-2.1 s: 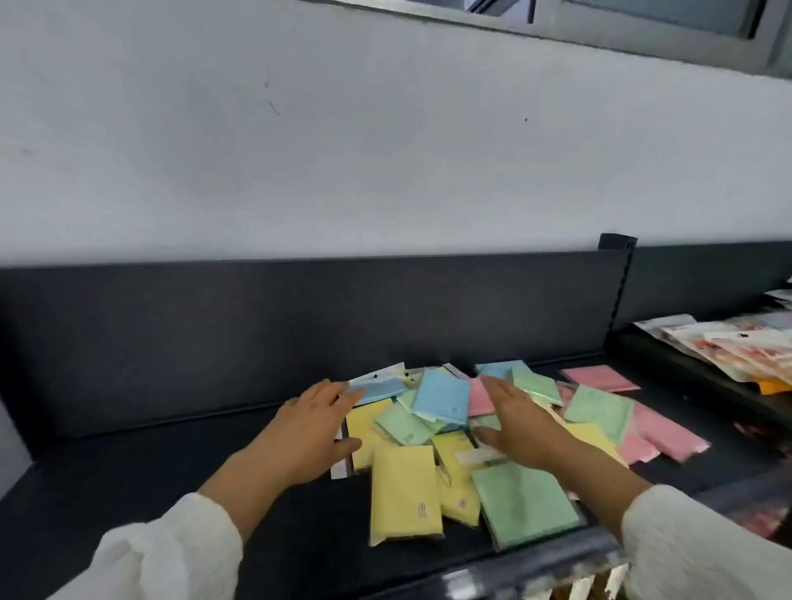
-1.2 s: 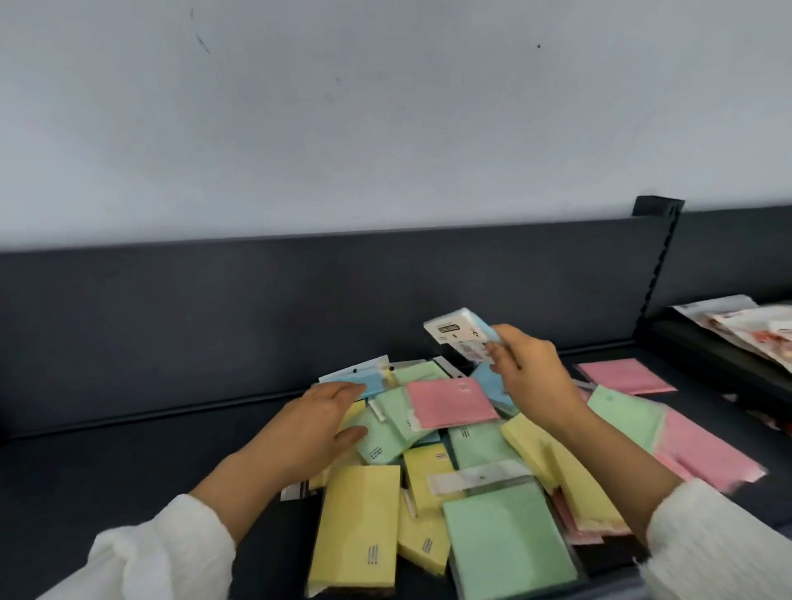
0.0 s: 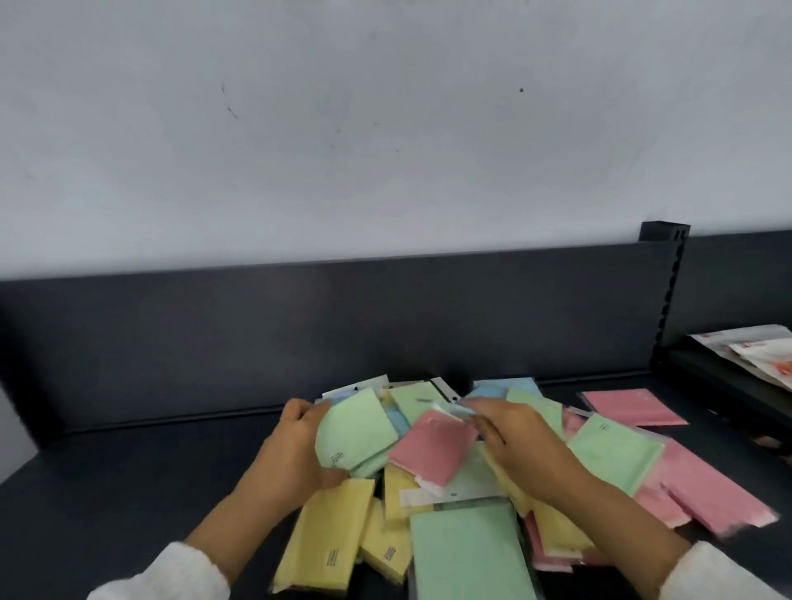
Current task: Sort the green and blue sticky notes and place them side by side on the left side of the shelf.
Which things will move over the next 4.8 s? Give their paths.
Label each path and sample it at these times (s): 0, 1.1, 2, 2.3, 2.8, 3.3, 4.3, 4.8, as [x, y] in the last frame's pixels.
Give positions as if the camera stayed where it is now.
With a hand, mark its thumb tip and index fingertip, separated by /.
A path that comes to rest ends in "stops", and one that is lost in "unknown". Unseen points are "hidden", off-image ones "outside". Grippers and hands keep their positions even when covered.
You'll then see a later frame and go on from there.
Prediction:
blue sticky note pad: [453, 409] [221, 464] [165, 486] [174, 479] [185, 435] [174, 437] [184, 436] [184, 436]
green sticky note pad: [354, 429] [105, 471] [107, 470] [107, 454] [95, 452] stops
green sticky note pad: [374, 461] [374, 461] [374, 461] [374, 461] [374, 461] [374, 461] [374, 461] [379, 445]
left hand: [352, 474]/[343, 403] [62, 489]/[55, 470] [89, 484]/[116, 448] [91, 469]/[112, 434] [95, 453]/[105, 433] [89, 450]/[96, 429] [313, 454]/[312, 414] [362, 439]/[348, 412]
right hand: [472, 409]/[450, 399] [268, 465]/[221, 448] [139, 508]/[163, 477] [178, 500]/[158, 471] [154, 449]/[173, 424] [151, 455]/[178, 414] [372, 426]/[390, 379] [419, 455]/[431, 407]

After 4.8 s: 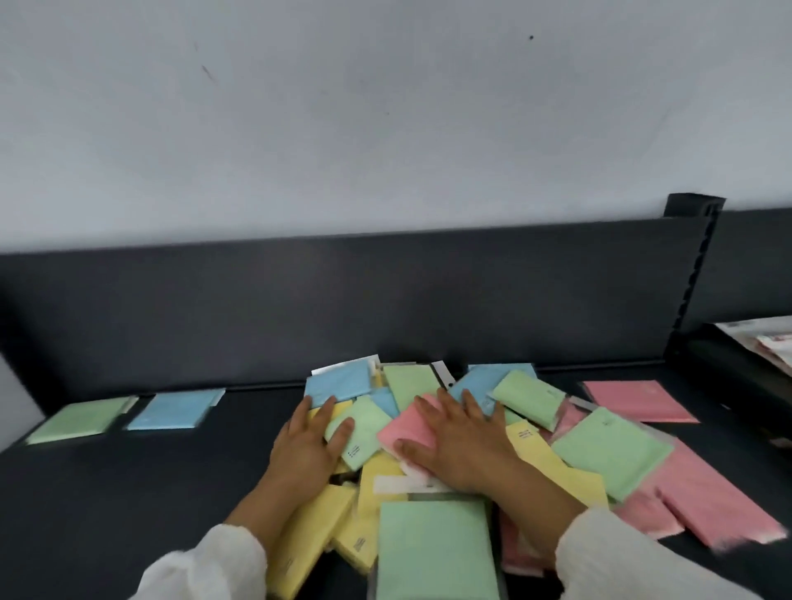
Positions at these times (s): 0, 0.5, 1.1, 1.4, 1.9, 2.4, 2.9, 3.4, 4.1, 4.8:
green sticky note pad: [360, 429] [437, 426] [467, 425] [473, 420] [400, 417] [233, 471] [32, 477] outside outside outside
pink sticky note pad: [412, 432] [487, 428] [523, 424] [516, 417] [474, 369] [324, 391] [194, 418] [163, 432] [115, 449] [300, 400]
left hand: [344, 422]/[333, 394] [423, 417]/[400, 390] [466, 410]/[438, 377] [488, 450]/[464, 411] [410, 449]/[386, 385] [243, 509]/[234, 442] [39, 514]/[55, 450] outside/[42, 457] [39, 459]/[58, 452] [143, 433]/[158, 399]
right hand: [397, 443]/[418, 392] [483, 437]/[482, 386] [516, 431]/[517, 372] [516, 436]/[517, 407] [499, 372]/[479, 367] [335, 393]/[315, 380] [170, 425]/[155, 410] [124, 441]/[111, 419] outside/[35, 466] [283, 393]/[297, 388]

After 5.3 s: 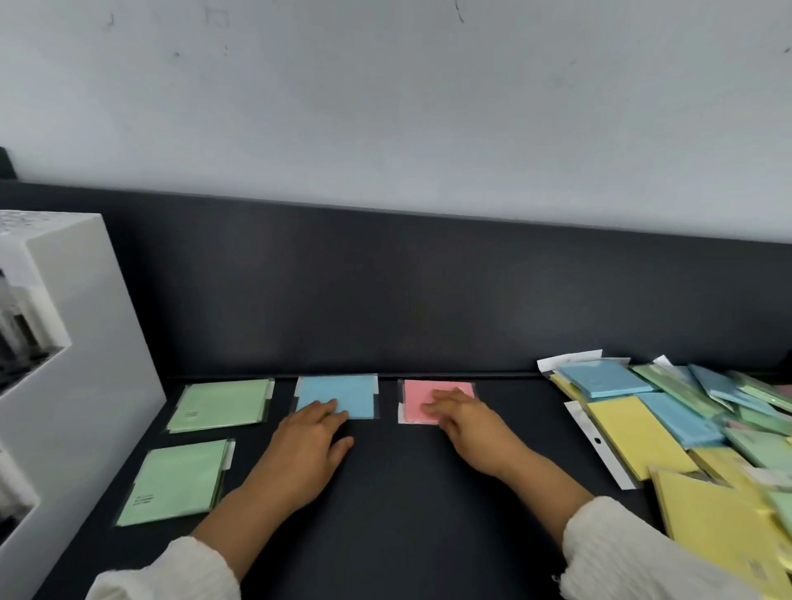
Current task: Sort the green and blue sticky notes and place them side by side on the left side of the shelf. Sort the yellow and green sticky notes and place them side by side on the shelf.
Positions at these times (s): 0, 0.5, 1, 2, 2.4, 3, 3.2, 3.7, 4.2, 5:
yellow sticky note pad: outside outside outside outside outside outside [756, 402] [542, 476] [364, 478] [158, 504]
green sticky note pad: outside outside outside outside outside outside outside [734, 415] [572, 432] [399, 470]
left hand: [352, 432]/[348, 397] [349, 430]/[346, 390] [555, 462]/[559, 427] outside outside outside [769, 421]/[784, 427] [552, 493]/[529, 460] [367, 493]/[344, 476] [133, 516]/[103, 487]
right hand: [441, 415]/[420, 401] [456, 417]/[442, 376] [686, 441]/[662, 403] outside outside outside outside [765, 441]/[741, 412] [602, 459]/[569, 429] [419, 494]/[384, 468]

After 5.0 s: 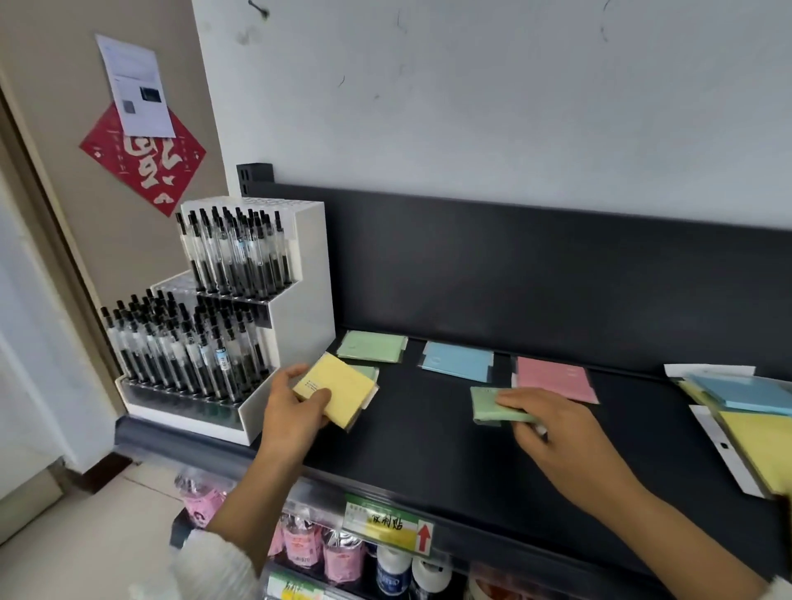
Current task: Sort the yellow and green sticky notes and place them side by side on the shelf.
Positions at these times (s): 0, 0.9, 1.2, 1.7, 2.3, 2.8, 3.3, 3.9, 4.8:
yellow sticky note pad: [335, 388] [317, 367] [282, 343] [308, 371] [317, 369] [512, 378] [649, 450] [655, 454] [668, 457]
green sticky note pad: [502, 406] [438, 412] [428, 392] [379, 339] [369, 344] stops
left hand: [323, 388]/[310, 366] [307, 375]/[288, 334] [273, 354]/[245, 307] [299, 378]/[282, 334] [309, 375]/[295, 332] [507, 385]/[494, 337] [598, 423]/[600, 381] [584, 417]/[561, 382] outside
right hand: [518, 423]/[491, 396] [440, 448]/[453, 384] [436, 426]/[448, 370] [382, 358]/[391, 319] [373, 345]/[376, 305] [532, 386]/[535, 346] [683, 440]/[673, 396] [634, 482]/[624, 430] outside

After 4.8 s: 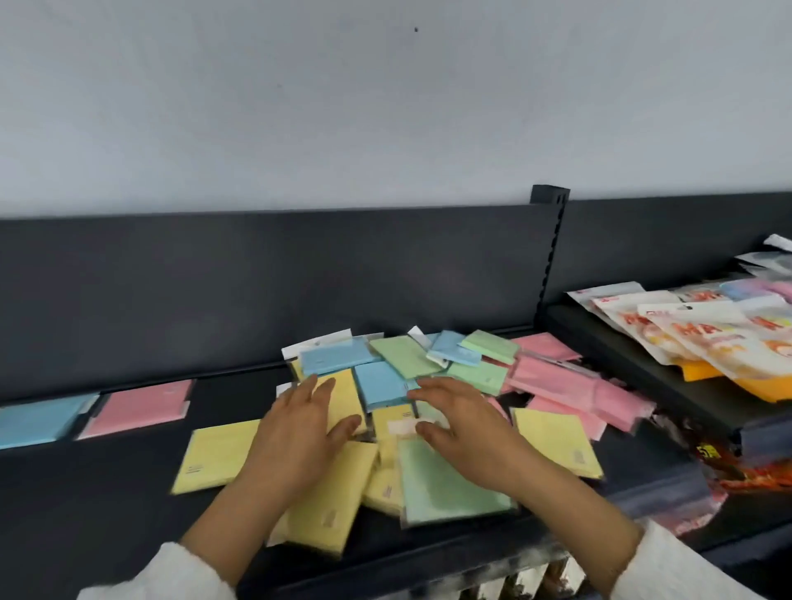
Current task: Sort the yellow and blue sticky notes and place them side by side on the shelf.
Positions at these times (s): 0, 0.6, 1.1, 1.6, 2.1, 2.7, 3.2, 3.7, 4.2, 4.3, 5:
yellow sticky note pack with hang tab: [340, 400] [329, 402] [347, 339] [327, 367] [167, 463] outside outside outside outside outside [94, 463]
small green sticky note pad: [479, 375] [477, 375] [473, 375] [492, 355] [339, 405] outside outside outside outside stops
left hand: [356, 410]/[330, 369] [360, 410]/[307, 376] [339, 331]/[339, 321] [316, 362]/[318, 348] [141, 446]/[106, 409] outside outside outside outside outside [79, 529]/[88, 401]
right hand: [414, 419]/[402, 383] [499, 385]/[489, 373] [486, 385]/[484, 363] [497, 380]/[492, 324] [350, 431]/[335, 362] outside outside outside outside outside [115, 464]/[128, 434]

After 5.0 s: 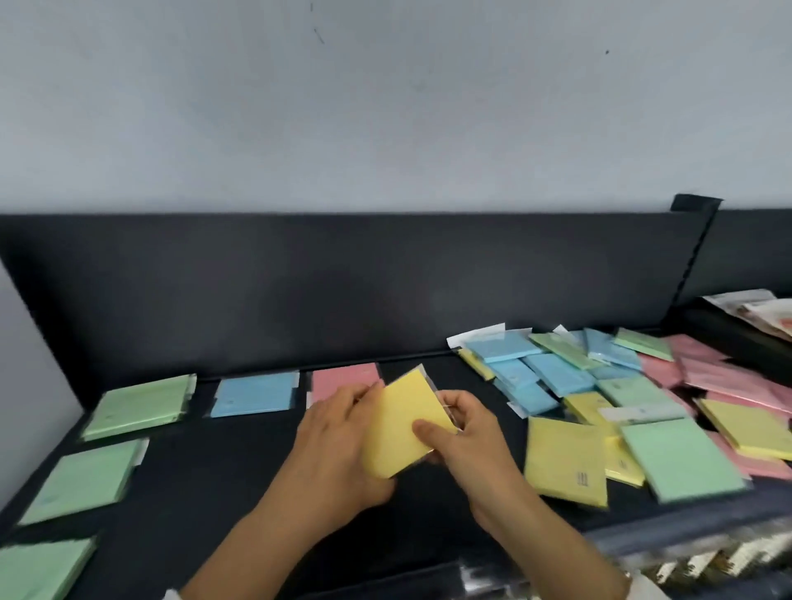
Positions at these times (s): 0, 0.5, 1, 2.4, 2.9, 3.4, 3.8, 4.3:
yellow sticky note pack with hang tab: [403, 422] [439, 362] [449, 372] stops
yellow sticky note pack with hang tab: [475, 362] [475, 362] [475, 362] [503, 323] [518, 303] [496, 333] [429, 341] [437, 368]
blue sticky note pack with hang tab: [504, 346] [504, 346] [495, 349] [522, 349] [544, 350] [579, 307] [528, 307] [526, 319]
small blue sticky note pad: [514, 372] [514, 372] [514, 372] [533, 364] [532, 379] stops
left hand: [400, 476]/[388, 371] [419, 394]/[416, 332] [439, 386]/[435, 355] [472, 291]/[472, 305] [477, 269]/[476, 287] [450, 293]/[450, 312] [373, 302]/[376, 322] [403, 331]/[397, 343]
right hand: [413, 425]/[420, 400] [554, 332]/[545, 303] [540, 333]/[525, 313] [561, 341]/[551, 334] [593, 344]/[594, 351] [610, 306]/[609, 309] [563, 308]/[562, 314] [551, 313]/[549, 315]

